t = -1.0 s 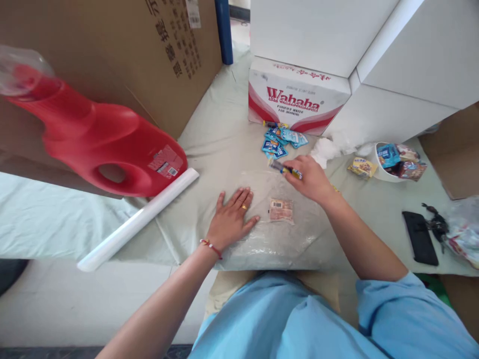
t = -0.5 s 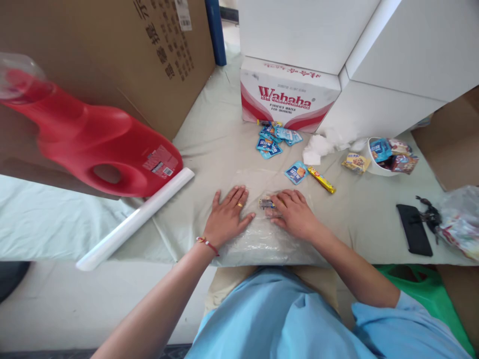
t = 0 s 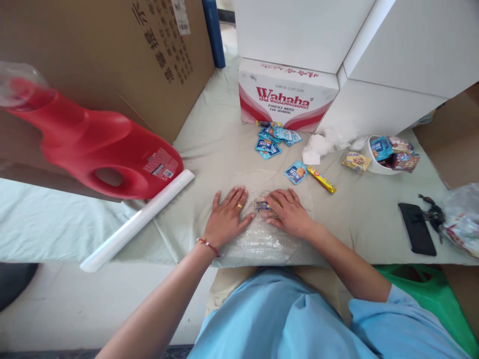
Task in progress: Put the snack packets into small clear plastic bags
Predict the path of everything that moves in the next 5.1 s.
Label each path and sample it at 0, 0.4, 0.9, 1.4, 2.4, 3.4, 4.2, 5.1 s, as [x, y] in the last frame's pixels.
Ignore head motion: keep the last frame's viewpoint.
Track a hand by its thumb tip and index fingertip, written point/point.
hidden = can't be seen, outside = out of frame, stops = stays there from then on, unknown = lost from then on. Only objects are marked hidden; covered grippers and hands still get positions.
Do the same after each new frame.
yellow and dark snack stick: [263, 205] [268, 207] [273, 206] [273, 206] [279, 207] [266, 206] [265, 206] [279, 203]
clear plastic sheet: [263, 225] [263, 225] [263, 225] [272, 212] [268, 197] [269, 208] [265, 209] [278, 204]
left hand: [252, 213]/[249, 192] [252, 214]/[250, 191] [236, 216]/[242, 200] [231, 219]/[233, 222] [270, 211]/[276, 202] [250, 196]/[248, 178] [233, 179]/[235, 179] [277, 222]/[280, 205]
right hand: [268, 217]/[264, 199] [275, 211]/[268, 203] [290, 243]/[286, 226] [300, 227]/[295, 229] [272, 181]/[272, 176] [274, 215]/[264, 216] [276, 219]/[260, 213] [290, 213]/[284, 209]

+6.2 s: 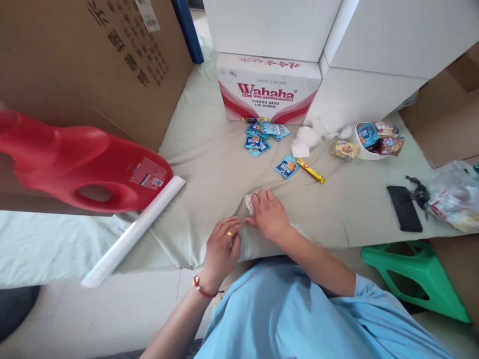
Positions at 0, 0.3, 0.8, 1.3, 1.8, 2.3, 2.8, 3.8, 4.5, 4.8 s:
clear plastic sheet: [252, 202] [254, 200] [281, 214] [346, 165] [342, 161] stops
clear plastic sheet: hidden hidden hidden hidden [347, 129] [344, 133] [284, 207] [278, 207] [270, 208] [270, 213]
left hand: [236, 233]/[247, 227] [233, 234]/[242, 231] [286, 213]/[276, 209] [271, 202]/[268, 203] [225, 230]/[226, 225] [221, 231]/[225, 228] [279, 205]/[277, 205] [260, 211]/[250, 212] [278, 212]/[272, 220] [276, 217]/[267, 225]
right hand: [245, 214]/[252, 202] [258, 205]/[257, 199] [292, 217]/[284, 206] [347, 164]/[349, 164] [355, 148]/[358, 150] [345, 133]/[349, 140] [290, 203]/[293, 209] [290, 200]/[294, 204] [281, 217]/[282, 212] [290, 206]/[291, 210]

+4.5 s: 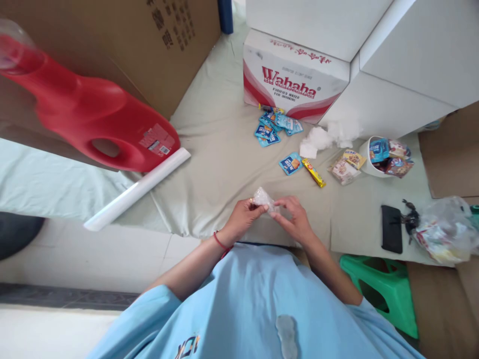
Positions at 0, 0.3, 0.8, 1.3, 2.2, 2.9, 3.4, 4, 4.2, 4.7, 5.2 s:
clear plastic sheet: [264, 200] [263, 204] [267, 203] [274, 203] [263, 198] [259, 204] [251, 200] [253, 197] [258, 198] [256, 208] [268, 203]
left hand: [271, 206]/[264, 212] [267, 209]/[257, 215] [262, 203]/[262, 211] [253, 201]/[251, 207] [248, 207]/[245, 212] [219, 193]/[215, 197] [229, 191]/[229, 205] [262, 217]/[260, 220] [261, 215]/[261, 216] [219, 205]/[217, 203] [247, 201]/[251, 200]
right hand: [272, 211]/[275, 206] [283, 203]/[283, 207] [272, 209]/[272, 211] [290, 201]/[291, 202] [274, 198]/[275, 202] [303, 197]/[304, 200] [280, 217]/[277, 219] [276, 211]/[281, 195] [272, 202]/[272, 200] [292, 197]/[292, 201] [290, 194]/[290, 198]

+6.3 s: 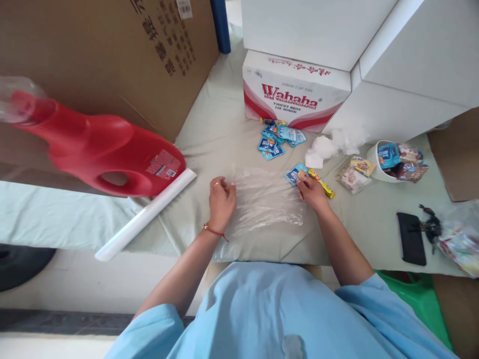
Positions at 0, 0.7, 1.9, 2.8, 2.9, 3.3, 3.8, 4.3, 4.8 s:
clear plastic sheet: [266, 200] [273, 197] [268, 199] [271, 199] [271, 198] [272, 197] [271, 204] [270, 216] [270, 216]
left hand: [232, 184]/[230, 182] [251, 206]/[258, 195] [256, 203]/[258, 186] [256, 203]/[256, 185] [256, 203]/[256, 185] [254, 203]/[257, 187] [254, 211]/[257, 193] [251, 225]/[257, 205] [252, 227]/[257, 207]
right hand: [293, 179]/[299, 186] [302, 188]/[306, 191] [291, 226]/[298, 219] [305, 226]/[307, 226] [307, 223]/[307, 223] [303, 224]/[308, 227] [306, 235]/[313, 241] [301, 160]/[296, 159] [289, 144]/[284, 135]

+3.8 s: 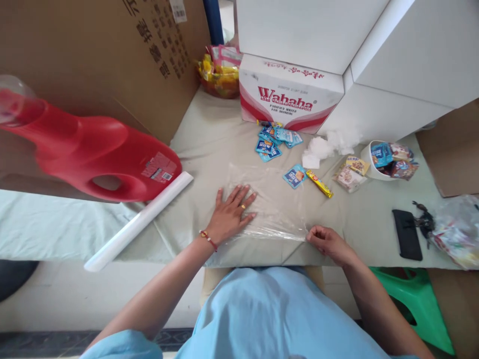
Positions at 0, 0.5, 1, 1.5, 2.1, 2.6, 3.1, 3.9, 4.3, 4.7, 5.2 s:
clear plastic sheet: [269, 205] [267, 216] stops
light blue snack packet: [283, 134] [283, 134] [277, 134] [276, 128] [275, 128] [281, 143] [284, 144] [289, 146] [283, 151] [276, 153] [277, 188]
left hand: [253, 213]/[256, 194] [251, 227]/[256, 207] [251, 229]/[255, 208] [251, 227]/[256, 208] [252, 227]/[256, 208] [252, 227]/[255, 207] [250, 225]/[254, 208] [250, 224]/[255, 207] [250, 224]/[254, 208] [250, 224]/[254, 208] [258, 232]/[252, 200]
right hand: [306, 234]/[313, 241] [298, 160]/[292, 160] [285, 145]/[280, 137] [282, 128]/[279, 125] [280, 130]/[278, 130] [285, 145]/[281, 143] [278, 151]/[278, 151] [287, 144]/[291, 137] [280, 147]/[291, 141] [275, 157]/[276, 153] [274, 191]/[272, 183]

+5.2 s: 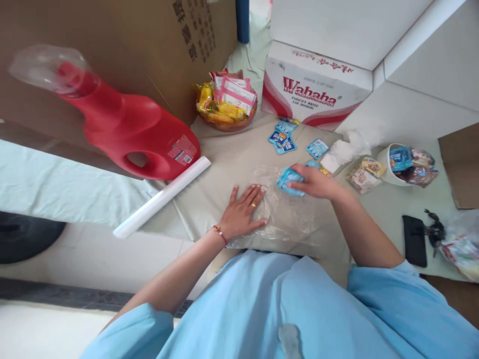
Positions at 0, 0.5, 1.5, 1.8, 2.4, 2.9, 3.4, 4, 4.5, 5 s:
clear plastic sheet: [283, 207] [283, 207] [283, 207] [283, 207] [283, 207] [273, 206] [273, 196] [273, 192] [265, 194] [270, 204]
light blue snack packet: [290, 182] [270, 200] [266, 204] [268, 205] [280, 204] [280, 204] [280, 204] [281, 203] [280, 204] [275, 200]
left hand: [267, 221]/[265, 190] [267, 223]/[263, 189] [248, 199]/[249, 182] [248, 199]/[249, 182] [227, 217]/[244, 209] [238, 203]/[238, 206] [244, 207]/[244, 203] [270, 210]/[278, 204] [276, 208]/[280, 204] [226, 197]/[228, 191]
right hand: [288, 184]/[286, 176] [270, 202]/[264, 189] [262, 217]/[257, 202] [263, 216]/[260, 207] [295, 254]/[290, 234] [306, 211]/[301, 212] [302, 198]/[300, 202] [285, 180]/[283, 167] [280, 193]/[275, 193] [279, 214]/[263, 207]

